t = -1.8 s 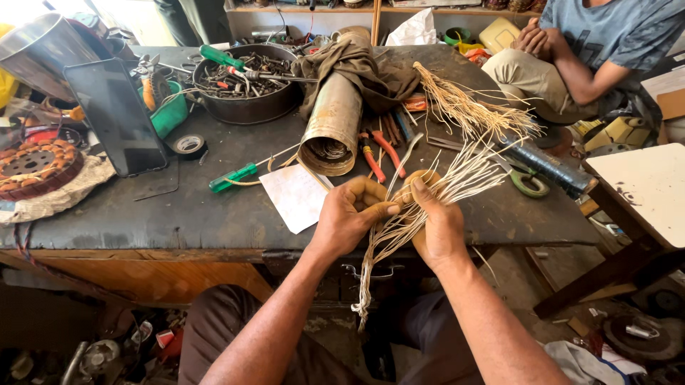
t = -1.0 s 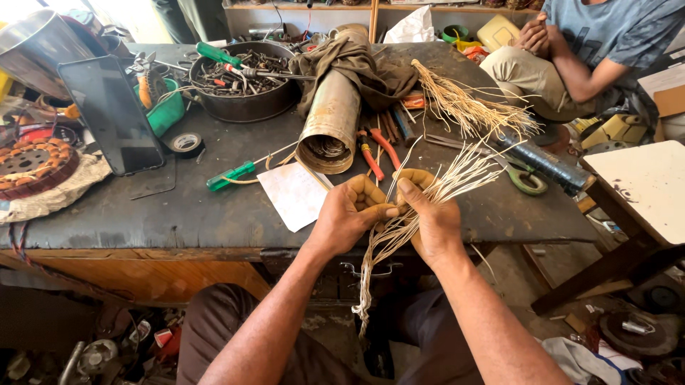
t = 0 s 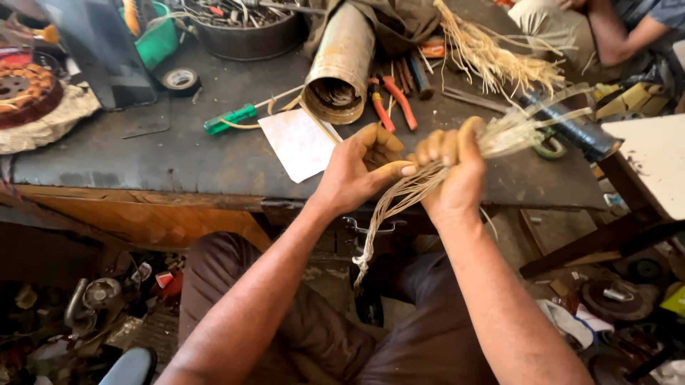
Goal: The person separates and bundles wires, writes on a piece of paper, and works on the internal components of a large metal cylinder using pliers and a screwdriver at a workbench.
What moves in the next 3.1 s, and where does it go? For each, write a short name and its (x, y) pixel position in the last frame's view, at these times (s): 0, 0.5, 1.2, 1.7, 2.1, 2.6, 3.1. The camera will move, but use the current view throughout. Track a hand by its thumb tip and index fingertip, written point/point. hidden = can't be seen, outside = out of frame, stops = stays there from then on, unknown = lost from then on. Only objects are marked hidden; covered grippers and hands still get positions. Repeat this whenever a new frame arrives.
bundle of white wires: (441, 171) (478, 195) outside outside outside outside hidden
left hand: (411, 171)/(396, 154) (387, 226)/(398, 210) outside outside outside outside outside
right hand: (482, 121)/(452, 161) (653, 159)/(579, 164) outside outside (207, 328)/(208, 285) outside outside

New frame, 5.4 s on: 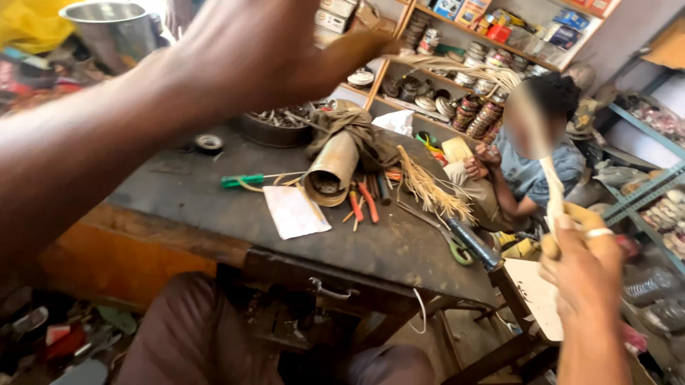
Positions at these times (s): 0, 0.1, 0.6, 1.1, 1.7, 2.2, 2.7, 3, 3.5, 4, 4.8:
bundle of white wires: (524, 107) (509, 117) (463, 210) (456, 214) (384, 164) stops
light blue pen: (314, 207) (314, 207) (314, 207) (314, 207) (315, 213) (347, 212) (346, 207) (345, 207) (345, 207) (346, 207) (358, 207)
right hand: (557, 218)/(548, 210) (522, 216)/(519, 206) (482, 234)/(479, 223) (472, 227)/(478, 232) (322, 220)/(327, 220) (321, 205)/(323, 200) (319, 205)/(320, 198) (318, 205)/(319, 198) (318, 205)/(319, 199) (320, 204)/(321, 197) (328, 200)/(333, 196)

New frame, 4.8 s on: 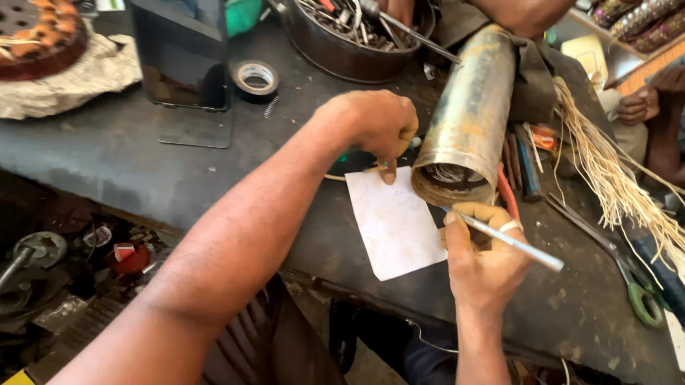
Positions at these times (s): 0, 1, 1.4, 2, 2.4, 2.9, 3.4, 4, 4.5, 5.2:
light blue pen: (503, 237) (426, 227) (448, 270) (501, 286) (499, 232) (513, 203) (529, 190) (579, 277) (432, 241) (440, 255)
large metal cylinder: (469, 115) (469, 115) (469, 115) (476, 127) (475, 125) (482, 124) (493, 112) (470, 124) (470, 124) (496, 125)
left hand: (385, 178)/(391, 151) (380, 183)/(388, 155) (402, 193)/(391, 159) (415, 186)/(399, 157) (412, 191)/(395, 164) (429, 171)/(414, 157) (436, 160)/(411, 148) (385, 191)/(388, 166) (371, 196)/(383, 167) (458, 191)/(469, 132)
right hand: (452, 216)/(461, 209) (385, 216)/(386, 204) (419, 222)/(417, 202) (489, 231)/(490, 215) (481, 200)/(508, 184) (499, 189)/(511, 185) (514, 170)/(527, 169) (493, 226)/(494, 211) (386, 224)/(388, 215) (407, 227)/(404, 215)

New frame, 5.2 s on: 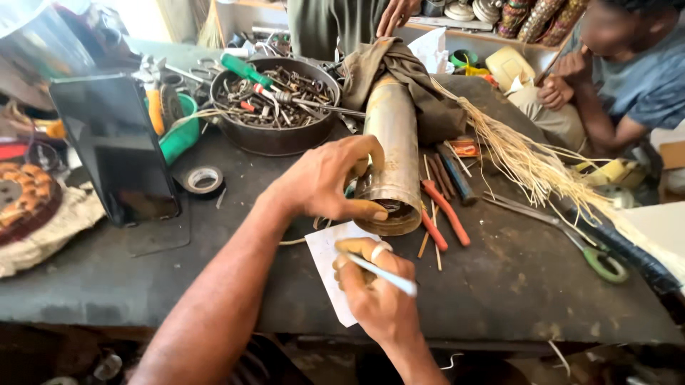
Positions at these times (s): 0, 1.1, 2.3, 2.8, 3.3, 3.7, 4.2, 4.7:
light blue pen: (377, 271) (435, 217) (429, 217) (431, 250) (349, 252) stops
large metal cylinder: (391, 153) (380, 142) (363, 144) stops
left hand: (375, 214)/(366, 166) (346, 191)/(357, 133) (325, 197)/(334, 138) (314, 231)/(323, 159) (308, 236)/(327, 172) (307, 235)/(321, 192) stops
right hand: (345, 257)/(341, 248) (419, 191)/(428, 171) (398, 192)/(405, 172) (375, 227)/(370, 213) (313, 255)/(313, 247) stops

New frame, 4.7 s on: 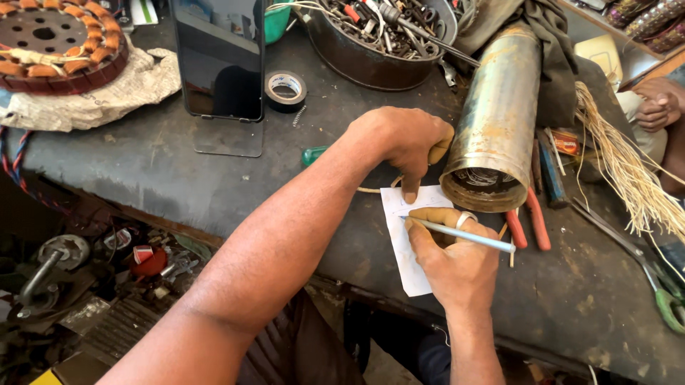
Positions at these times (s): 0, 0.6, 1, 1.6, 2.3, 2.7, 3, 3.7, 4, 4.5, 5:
light blue pen: (457, 232) (455, 233) (459, 236) (460, 235) (461, 244) (462, 245) (473, 258) (475, 251) (472, 233) (462, 232) (469, 237)
right hand: (415, 224)/(416, 215) (414, 225)/(416, 214) (417, 227)/(418, 215) (417, 228)/(419, 215) (414, 236)/(418, 225) (418, 237)/(420, 226) (423, 246)/(428, 233) (429, 240)/(430, 229) (428, 225)/(428, 216) (418, 224)/(419, 212) (423, 231)/(425, 219)

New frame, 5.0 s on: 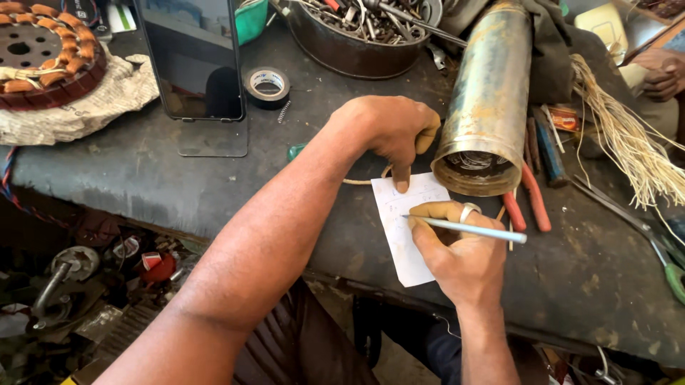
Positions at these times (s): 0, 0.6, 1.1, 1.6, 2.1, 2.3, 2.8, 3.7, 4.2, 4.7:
light blue pen: (463, 227) (466, 238) (459, 235) (457, 231) (465, 230) (473, 247) (474, 249) (466, 245) (461, 246) (457, 248)
right hand: (416, 223)/(418, 211) (420, 232)/(423, 221) (413, 227)/(415, 213) (414, 223)/(416, 210) (419, 224)/(421, 213) (424, 233)/(426, 221) (429, 235)/(431, 222) (419, 234)/(419, 223) (417, 236)/(419, 223) (410, 238)/(412, 225)

